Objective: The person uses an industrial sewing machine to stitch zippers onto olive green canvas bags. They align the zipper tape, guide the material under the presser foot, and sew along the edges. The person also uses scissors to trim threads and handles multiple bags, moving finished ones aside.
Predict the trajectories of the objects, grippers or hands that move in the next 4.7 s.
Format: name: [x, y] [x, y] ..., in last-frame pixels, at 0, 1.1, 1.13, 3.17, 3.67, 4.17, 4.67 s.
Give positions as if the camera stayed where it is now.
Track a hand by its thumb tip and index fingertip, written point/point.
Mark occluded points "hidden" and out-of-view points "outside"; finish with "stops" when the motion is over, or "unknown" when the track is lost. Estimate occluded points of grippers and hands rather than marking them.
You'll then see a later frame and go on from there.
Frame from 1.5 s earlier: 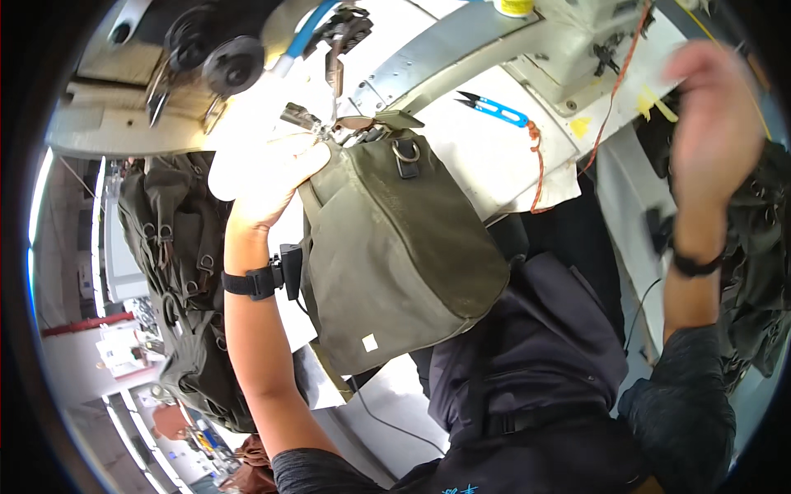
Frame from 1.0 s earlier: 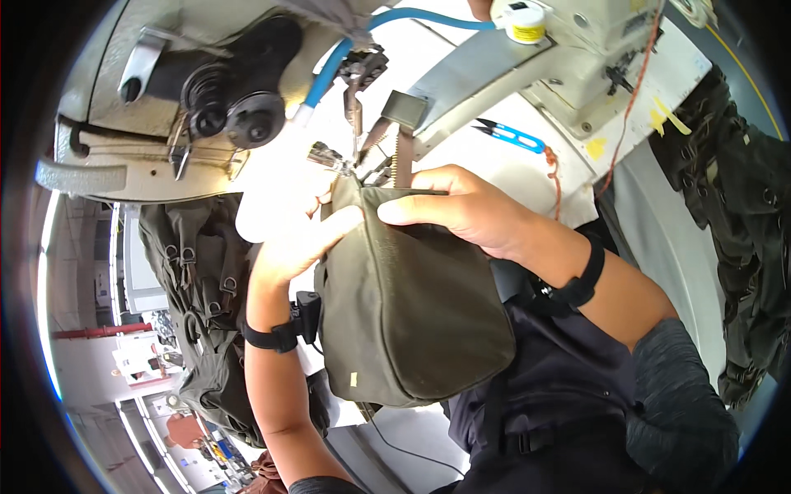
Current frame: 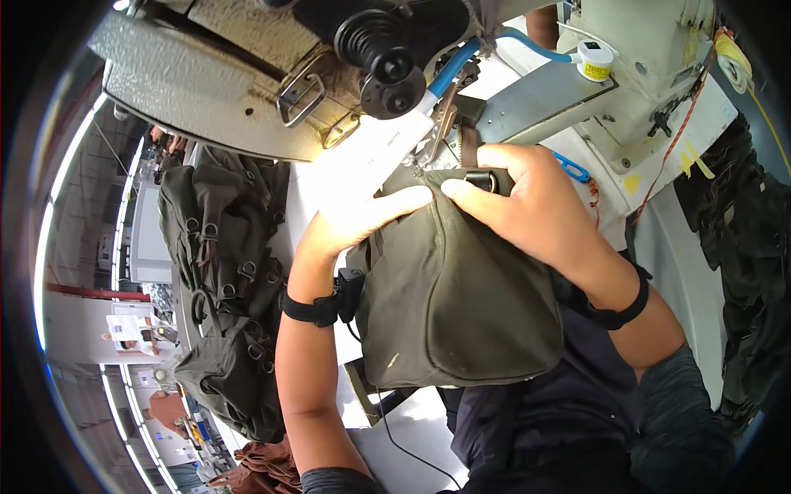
olive green canvas bag with zipper: [455, 282] [470, 270] [471, 272] [394, 277] [378, 240] [376, 233] [371, 234]
left hand: [418, 195]/[399, 184] [429, 184]/[419, 136] [430, 185]/[420, 135] [362, 212]/[342, 183] [445, 292]/[422, 202] [433, 255]/[421, 190] [434, 258]/[424, 186]
right hand: [458, 193]/[467, 179] [464, 147]/[468, 140] [464, 147]/[468, 140] [453, 222]/[448, 223] [441, 226]/[456, 237] [421, 159]/[461, 212] [448, 210]/[466, 245]

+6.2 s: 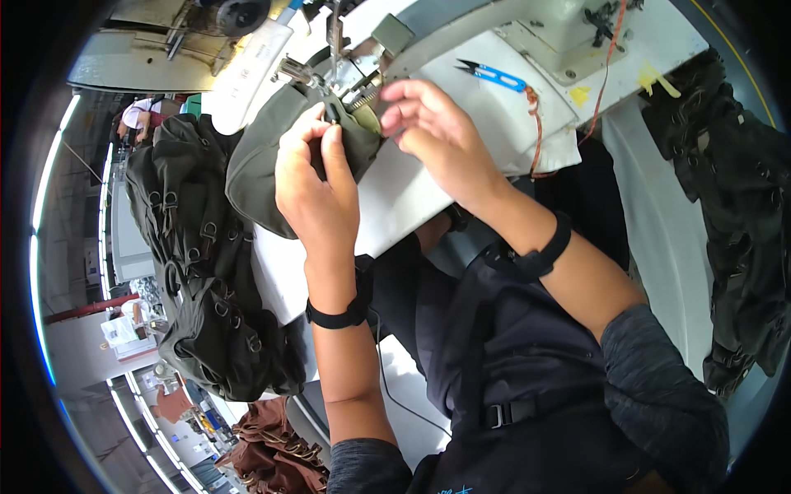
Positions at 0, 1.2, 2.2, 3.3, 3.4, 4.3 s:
olive green canvas bag with zipper: [297, 158] [280, 162] [289, 161] [295, 163] [296, 162] [297, 141]
left hand: [331, 131]/[324, 125] [308, 135]/[302, 128] [336, 136]/[325, 132] [340, 133]/[330, 130] [340, 129]/[331, 125] [319, 99]/[318, 100]
right hand: [399, 134]/[384, 97] [345, 177]/[312, 144] [361, 155]/[357, 140] [359, 127]/[356, 130] [359, 125]/[353, 122] [353, 110]/[369, 121]

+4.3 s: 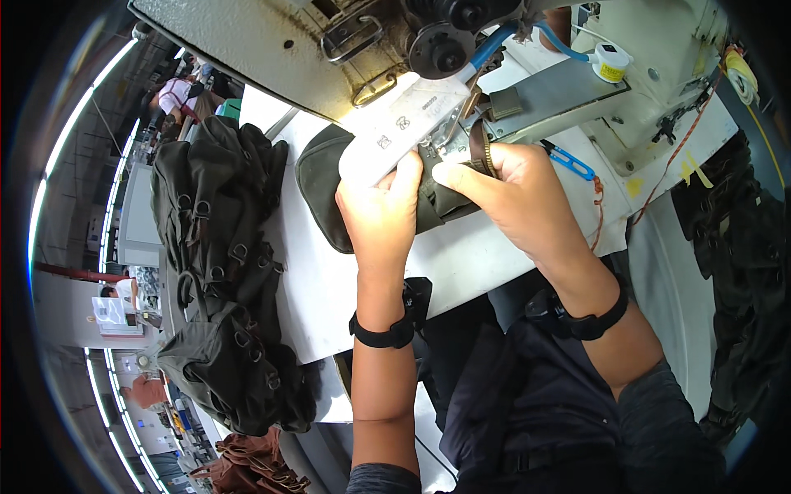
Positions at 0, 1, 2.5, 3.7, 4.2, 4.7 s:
olive green canvas bag with zipper: [377, 188] [368, 189] [369, 177] [356, 173] [364, 173] [362, 160]
left hand: [407, 148]/[404, 148] [430, 222]/[435, 175] [418, 222]/[439, 174] [413, 221]/[427, 170] [416, 218]/[438, 168] [425, 221]/[446, 168]
right hand: [450, 172]/[458, 185] [459, 164]/[456, 192] [475, 137]/[475, 121] [461, 141]/[459, 144] [522, 138]/[508, 110] unknown

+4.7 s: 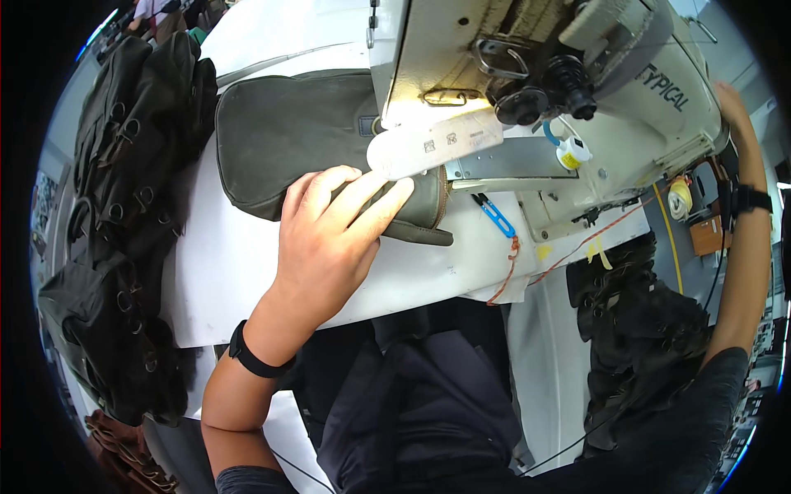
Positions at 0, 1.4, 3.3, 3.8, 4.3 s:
olive green canvas bag with zipper: [324, 148] [325, 163] [326, 165] [377, 150] [404, 161]
left hand: [359, 231]/[405, 188] [349, 226]/[400, 183] [343, 228]/[393, 183] [411, 217]/[360, 128] [361, 195]/[365, 121]
right hand: [703, 72]/[701, 77] [717, 139]/[698, 130] [712, 116]/[706, 113] unknown

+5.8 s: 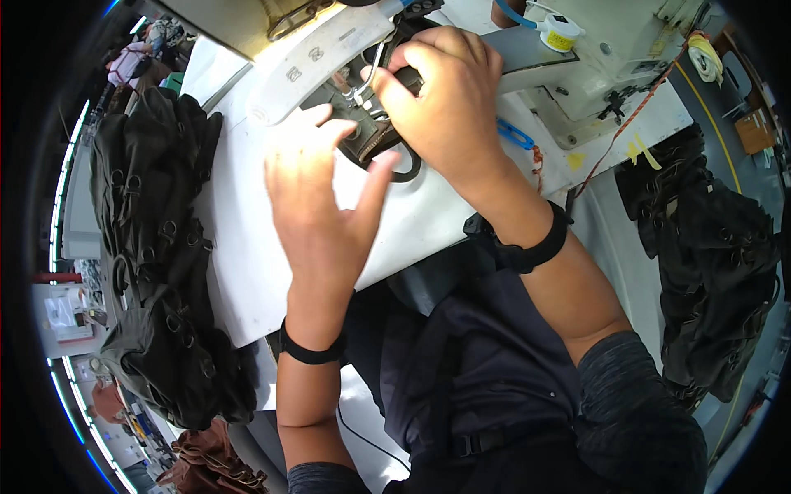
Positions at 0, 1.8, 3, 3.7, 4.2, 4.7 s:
olive green canvas bag with zipper: [368, 111] [369, 95] [369, 85] [363, 102] [372, 100] [366, 104]
left hand: [377, 152]/[343, 118] [373, 134]/[356, 107] [361, 137]/[345, 124] [319, 132]/[312, 127] [362, 154]/[356, 118] [344, 152]/[353, 127]
right hand: [372, 75]/[397, 71] [391, 106]/[394, 94] [368, 107]/[379, 101] [411, 55]/[434, 48] [366, 72]/[393, 66] [378, 73]/[406, 69]

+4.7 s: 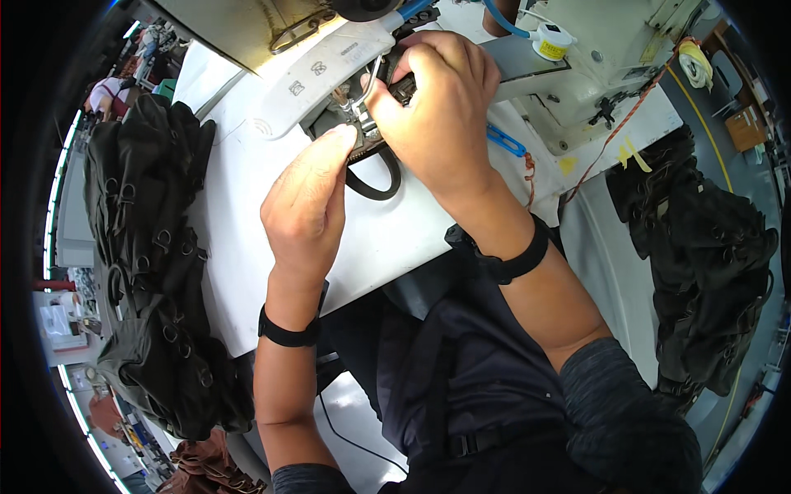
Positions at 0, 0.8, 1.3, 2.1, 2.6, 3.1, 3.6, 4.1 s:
olive green canvas bag with zipper: [361, 114] [355, 113] [358, 113] [370, 101] [363, 101] [355, 107] [293, 66] [240, 168]
left hand: [340, 161]/[349, 137] [338, 165]/[350, 137] [342, 159]/[351, 137] [336, 157]/[337, 138] [342, 195]/[324, 126] [319, 132]/[329, 97] [297, 102]/[313, 68] [270, 210]/[273, 174]
right hand: [372, 82]/[401, 79] [372, 79]/[399, 74] [375, 77]/[398, 62] [578, 75]/[569, 38] unknown

